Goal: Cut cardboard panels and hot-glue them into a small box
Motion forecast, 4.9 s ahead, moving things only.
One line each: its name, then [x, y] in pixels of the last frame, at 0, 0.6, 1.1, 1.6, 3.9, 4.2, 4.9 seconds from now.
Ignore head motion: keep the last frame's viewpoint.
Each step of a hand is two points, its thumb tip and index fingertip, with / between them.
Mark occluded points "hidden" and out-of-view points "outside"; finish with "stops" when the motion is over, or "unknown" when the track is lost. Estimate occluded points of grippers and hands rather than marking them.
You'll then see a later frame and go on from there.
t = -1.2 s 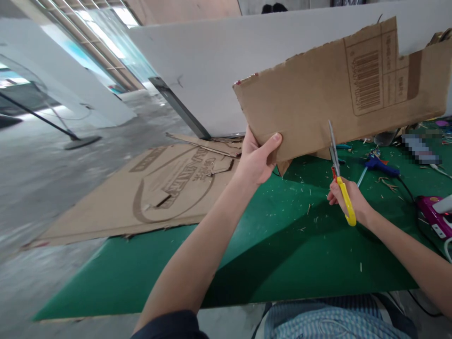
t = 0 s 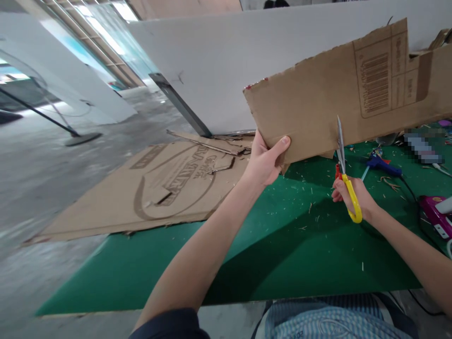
cardboard panel with barcode: [353, 90] [351, 90] [351, 93] [354, 96] [357, 112] stops
left hand: [289, 139]/[275, 112] [289, 139]/[276, 110] [290, 141]/[275, 111] [291, 142]/[276, 111] [297, 147]/[287, 126] [294, 142]/[288, 128] [297, 145]/[291, 129]

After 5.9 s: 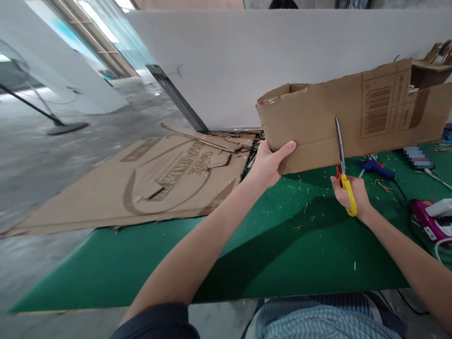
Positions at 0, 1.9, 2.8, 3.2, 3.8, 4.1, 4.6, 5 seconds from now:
scissors with yellow and red handles: [343, 172] [337, 176] [360, 170] [385, 160] [378, 160] [361, 166] [366, 163] [381, 159]
cardboard panel with barcode: [357, 118] [353, 117] [355, 100] [368, 112] [333, 137] [304, 156] [264, 92] [280, 113]
left hand: [296, 143]/[292, 132] [280, 132]/[277, 124] [292, 139]/[287, 130] [309, 165]/[307, 147] [219, 138]/[288, 120] [282, 136]/[287, 131] [244, 110]/[241, 99] [194, 94]/[244, 103]
right hand: [332, 177]/[339, 191] [327, 186]/[328, 195] [339, 175]/[333, 176] [353, 166]/[357, 165] [348, 169]/[348, 168] [336, 178]/[335, 177] [341, 171]/[340, 172] [351, 166]/[354, 168]

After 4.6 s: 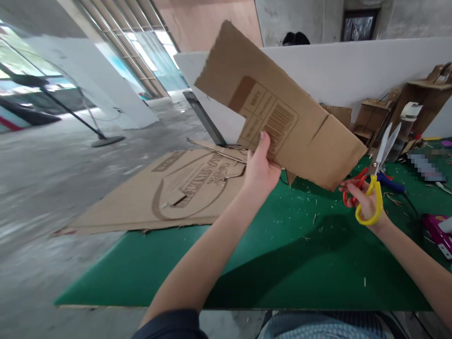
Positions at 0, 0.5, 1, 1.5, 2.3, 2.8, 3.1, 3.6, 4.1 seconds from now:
scissors with yellow and red handles: [372, 175] [387, 171] [380, 173] [345, 186] [343, 188] stops
cardboard panel with barcode: [279, 115] [292, 131] [277, 109] [281, 102] [301, 115] [298, 114] [304, 117] [298, 116] [307, 116]
left hand: [262, 130]/[259, 121] [225, 120]/[262, 124] [264, 133]/[268, 130] [267, 134]/[266, 123] [283, 144]/[283, 137] [281, 142]/[281, 135] [283, 144]/[286, 140] [279, 142]/[281, 139] [284, 146]/[285, 140]
right hand: [348, 183]/[347, 183] [357, 178]/[361, 179] [361, 175]/[355, 182] [337, 200]/[334, 198] [334, 201]/[332, 195] stops

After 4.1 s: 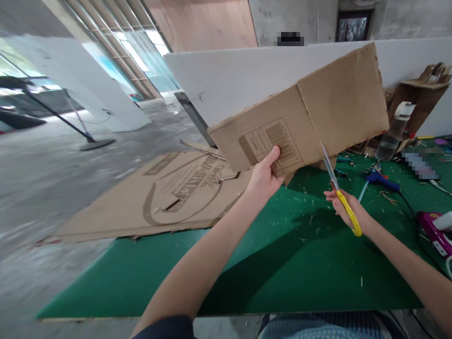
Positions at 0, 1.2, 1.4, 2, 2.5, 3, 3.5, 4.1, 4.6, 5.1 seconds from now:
cardboard panel with barcode: [302, 117] [299, 116] [302, 123] [310, 123] [310, 126] [309, 130] [295, 134] [274, 141] [267, 140] [248, 126]
left hand: [278, 147]/[279, 140] [281, 147]/[278, 137] [284, 150]/[279, 138] [290, 153]/[287, 142] [289, 152]/[287, 141] [290, 154]/[287, 141] [291, 154]/[288, 143] [296, 158]/[294, 150] [287, 151]/[282, 146] [277, 143]/[267, 132]
right hand: [329, 200]/[326, 197] [333, 197]/[334, 207] [333, 197]/[329, 197] [336, 194]/[336, 204] [336, 199]/[334, 208] unknown

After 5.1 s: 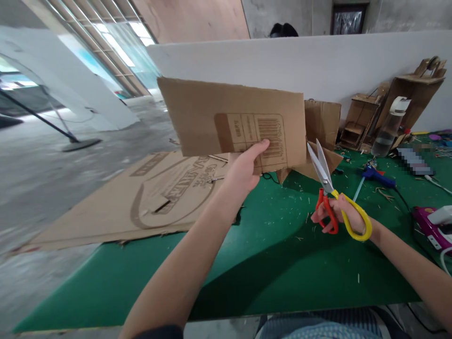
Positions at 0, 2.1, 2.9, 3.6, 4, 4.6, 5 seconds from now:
scissors with yellow and red handles: [331, 193] [337, 191] [299, 217] stops
cardboard panel with barcode: [238, 122] [233, 112] [248, 119] [260, 124] [205, 106] [240, 131] [236, 132]
small plain square cardboard piece: [314, 165] [314, 165] [306, 181] [307, 185] [333, 156] [292, 137] [289, 137]
left hand: [270, 140]/[259, 128] [257, 136]/[248, 131] unknown
right hand: [339, 192]/[321, 216] [321, 197]/[336, 214] [305, 192]/[318, 167] [312, 187]/[324, 171] [353, 151]/[349, 147] [311, 145]/[315, 134] [313, 144]/[318, 120]

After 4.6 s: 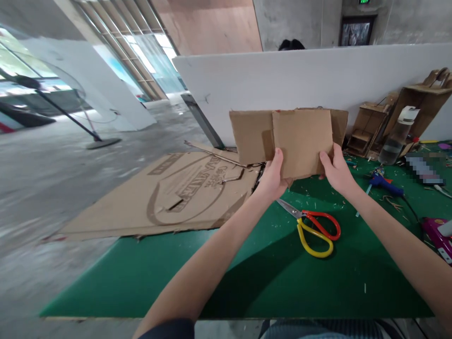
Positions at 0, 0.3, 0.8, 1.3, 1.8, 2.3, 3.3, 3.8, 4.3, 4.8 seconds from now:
cardboard panel with barcode: [256, 137] [251, 137] [250, 139] [248, 138] [264, 137] [257, 128] [257, 172] [259, 172] [217, 153] [281, 161]
small plain square cardboard piece: [303, 143] [300, 144] [299, 142] [302, 144] [312, 154] [321, 154] [318, 190] [320, 190] [314, 186] [319, 201]
left hand: [281, 146]/[289, 145] [292, 164]/[290, 155] [291, 160]/[294, 155] [293, 160]/[294, 154] [301, 165]/[296, 155] [275, 140]/[278, 139] [256, 171]/[269, 174] [268, 179]/[266, 182] [244, 168]/[237, 169] [288, 194]/[283, 195]
right hand: [321, 151]/[324, 140] [323, 151]/[328, 128] [333, 148]/[326, 138] [338, 141]/[335, 149] [345, 151]/[335, 145] [349, 147]/[349, 142] [336, 204]/[335, 205] [340, 203]/[333, 205] [336, 202]/[328, 194] [329, 218]/[322, 206]

